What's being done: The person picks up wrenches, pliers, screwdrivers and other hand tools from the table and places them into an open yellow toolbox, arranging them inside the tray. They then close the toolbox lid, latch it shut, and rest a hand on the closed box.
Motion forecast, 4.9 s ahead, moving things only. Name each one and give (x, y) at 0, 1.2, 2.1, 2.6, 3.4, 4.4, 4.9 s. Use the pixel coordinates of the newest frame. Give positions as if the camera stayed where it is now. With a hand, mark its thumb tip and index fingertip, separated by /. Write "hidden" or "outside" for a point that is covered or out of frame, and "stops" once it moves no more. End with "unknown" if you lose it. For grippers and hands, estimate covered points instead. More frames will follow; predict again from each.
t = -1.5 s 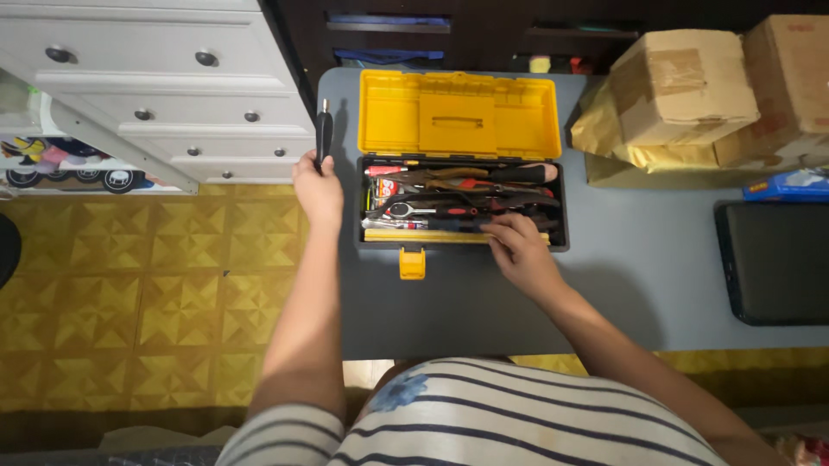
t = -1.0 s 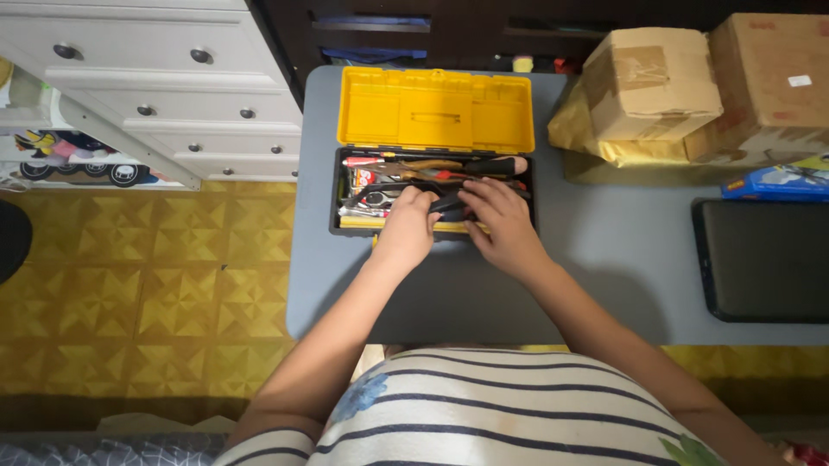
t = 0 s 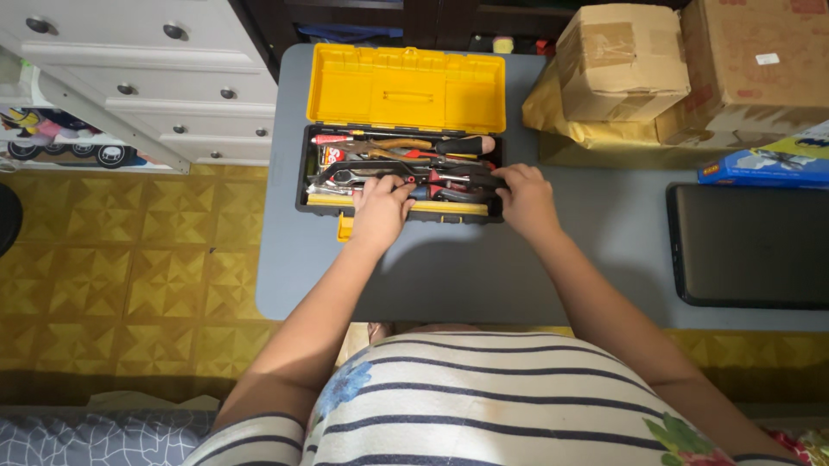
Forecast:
long screwdriver with black and pink handle: (442, 144) (442, 144) (461, 137) (440, 139) (447, 142) stops
left hand: (412, 203)/(413, 186) (412, 229)/(407, 201) (372, 138)/(370, 118) (403, 150)/(401, 131) (414, 157)/(406, 141) (307, 107)/(278, 108) (295, 78)/(314, 111)
right hand: (500, 191)/(495, 174) (464, 214)/(444, 191) (515, 153)/(509, 131) (472, 159)/(468, 132) (458, 167)/(470, 133) (486, 118)/(510, 98) (504, 95)/(515, 93)

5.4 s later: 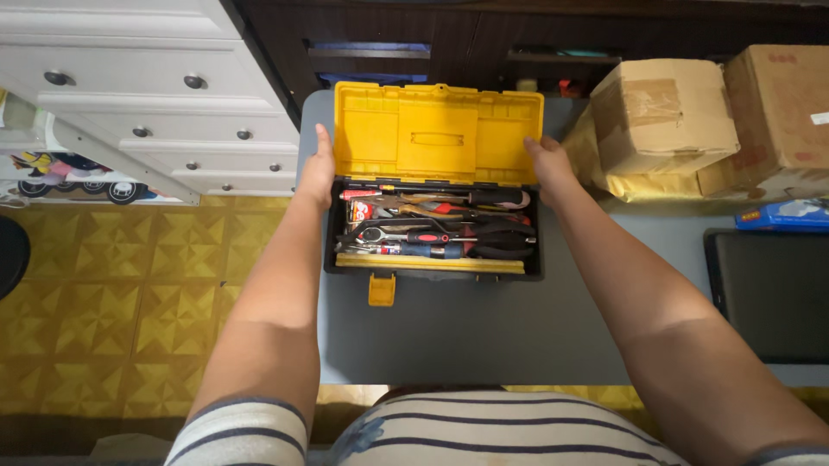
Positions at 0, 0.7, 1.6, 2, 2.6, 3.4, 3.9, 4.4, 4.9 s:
yellow and black toolbox: (435, 189) (439, 195) (430, 237) (430, 231) (429, 234) (430, 242) (434, 250) stops
left hand: (317, 125)/(328, 156) (274, 115)/(329, 132) (297, 211)/(303, 224) (340, 244)/(323, 228) (342, 259)/(337, 257) (336, 273)/(325, 281) (360, 300)/(385, 301) (378, 309)/(384, 301) (383, 304)/(384, 296)
right hand: (530, 139)/(532, 139) (606, 134)/(562, 130) (586, 226)/(546, 220) (519, 268)/(535, 250) (524, 254)/(531, 244) (505, 272)/(524, 247) (403, 324)/(392, 304) (396, 325)/(390, 314) (398, 311)/(396, 301)

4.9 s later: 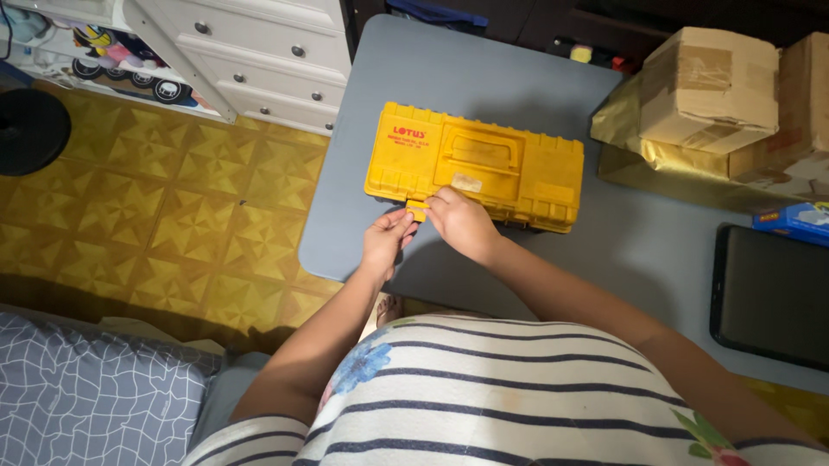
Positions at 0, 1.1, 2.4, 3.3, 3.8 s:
left hand: (409, 217)/(409, 213) (410, 200)/(405, 208) (412, 233)/(389, 211) (375, 216)/(344, 198) (467, 176)/(460, 138)
right hand: (428, 215)/(427, 206) (419, 207)/(414, 174) (416, 209)/(413, 180) (457, 224)/(455, 202) (510, 180)/(512, 154)

